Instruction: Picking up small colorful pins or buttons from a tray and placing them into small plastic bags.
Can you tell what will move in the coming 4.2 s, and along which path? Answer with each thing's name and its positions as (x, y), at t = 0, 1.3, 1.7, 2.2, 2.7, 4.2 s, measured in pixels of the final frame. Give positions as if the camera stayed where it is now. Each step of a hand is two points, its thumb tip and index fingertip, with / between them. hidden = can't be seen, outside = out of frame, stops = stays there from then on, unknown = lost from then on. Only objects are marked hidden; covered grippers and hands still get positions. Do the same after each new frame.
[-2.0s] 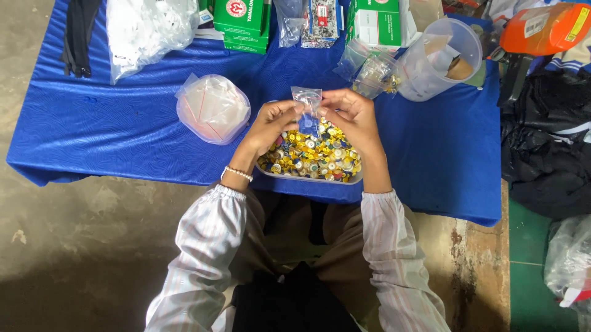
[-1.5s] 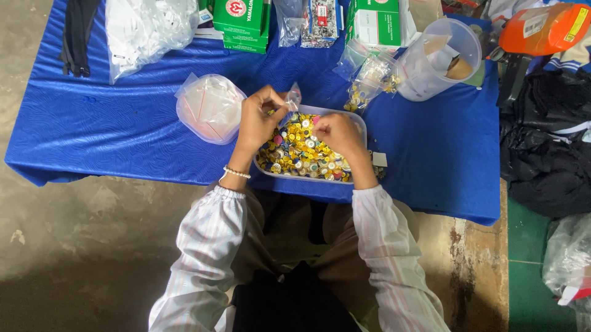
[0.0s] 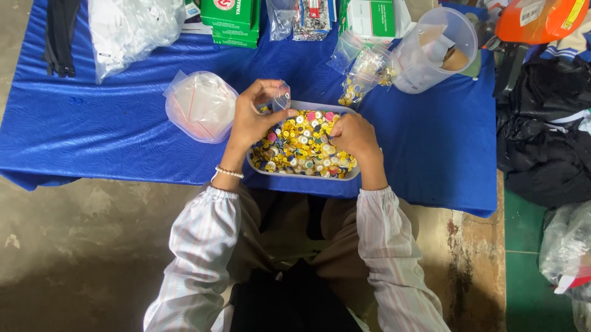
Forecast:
small clear zip bag with blue buttons: (281, 100) (291, 113) (296, 117) (278, 100) (276, 100) (290, 107)
left hand: (298, 113)/(284, 83) (300, 128)/(299, 100) (297, 130)/(297, 103) (290, 114)/(281, 87) (289, 113)/(280, 86) (288, 92)/(306, 90)
right hand: (330, 142)/(329, 137) (332, 125)/(328, 122) (309, 113)/(309, 102) (301, 147)/(300, 147) (287, 143)/(285, 141) (303, 133)/(303, 115)

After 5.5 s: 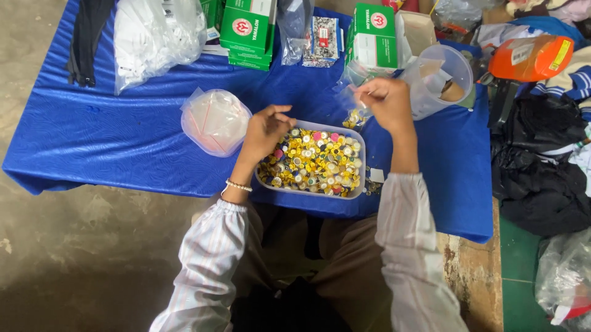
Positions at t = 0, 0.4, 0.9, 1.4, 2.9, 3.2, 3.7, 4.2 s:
small clear zip bag with blue buttons: (353, 100) (346, 91) (347, 84) stops
small clear zip bag: hidden hidden hidden (254, 132) (318, 150) (316, 143) (316, 153) (312, 155)
left hand: (295, 125)/(295, 109) (205, 101)/(204, 91) (183, 115)/(181, 116) (257, 129)/(257, 128) (308, 156)/(316, 143) (292, 156)/(298, 125) (319, 157)/(314, 151) (313, 165)/(310, 154)
right hand: (358, 95)/(353, 91) (356, 81)/(349, 81) (345, 93)/(344, 91) (306, 154)/(305, 148) (318, 154)/(317, 146) (327, 153)/(332, 144) (309, 158)/(315, 151) (311, 154)/(314, 150)

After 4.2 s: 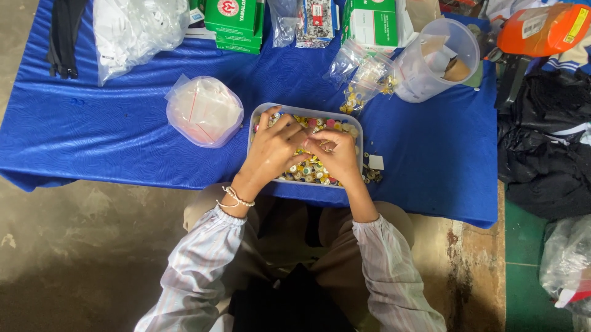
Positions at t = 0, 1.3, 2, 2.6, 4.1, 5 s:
small clear zip bag: (306, 141) (267, 120) (281, 127) (286, 131) (295, 136) (297, 137)
left hand: (307, 152)/(303, 140) (282, 134)/(274, 103) (293, 141)/(290, 111) (296, 143)/(294, 118) (303, 150)/(305, 123) (305, 152)/(304, 126)
right hand: (304, 141)/(308, 135) (319, 139)/(317, 133) (323, 152)/(322, 146) (318, 148)/(316, 142) (342, 157)/(340, 153) (327, 145)/(327, 141)

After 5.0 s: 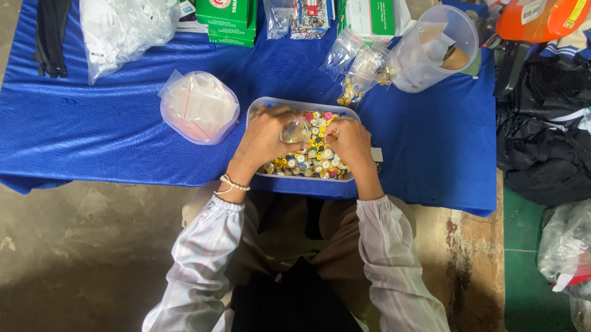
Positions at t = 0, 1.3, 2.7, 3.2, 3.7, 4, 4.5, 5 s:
small blue button: hidden (350, 143) hidden (296, 142) stops
right hand: (325, 138)/(324, 133) (358, 146)/(354, 138) (340, 130)/(338, 125) (340, 142)/(335, 134) (335, 141)/(333, 135) (334, 139)/(334, 133) (340, 144)/(336, 139) (333, 144)/(330, 140)

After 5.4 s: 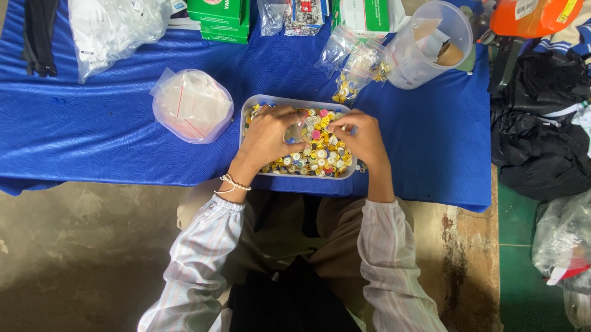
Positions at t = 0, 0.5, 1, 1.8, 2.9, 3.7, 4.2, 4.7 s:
small clear zip bag: (297, 132) (289, 123) (293, 129) (259, 99) (286, 125) (261, 105) (284, 118) (285, 121)
left hand: (304, 145)/(304, 118) (298, 136)/(296, 108) (298, 143)/(298, 119) (272, 109)/(258, 84) (292, 139)/(292, 115) (270, 116)/(264, 84) (292, 130)/(291, 104) (294, 132)/(292, 106)
right hand: (333, 131)/(328, 126) (332, 148)/(329, 142) (324, 135)/(319, 130) (260, 146)/(252, 138) (295, 125)/(294, 108) (258, 146)/(260, 144) (301, 111)/(301, 103) (329, 151)/(326, 157)

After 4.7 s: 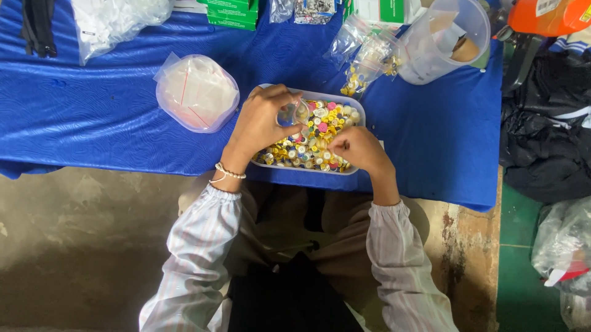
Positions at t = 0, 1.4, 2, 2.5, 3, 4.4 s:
small clear zip bag: (293, 114) (306, 128) (289, 112) (288, 111) (301, 123) (296, 120)
left hand: (301, 126)/(300, 99) (310, 141)/(314, 118) (295, 126)/(296, 98) (296, 125)/(297, 94) (306, 138)/(306, 114) (304, 132)/(302, 110)
right hand: (335, 147)/(332, 153) (332, 138)/(335, 130) (314, 141)/(309, 138) (321, 149)/(317, 144) (319, 127)/(318, 119) (327, 146)/(325, 145)

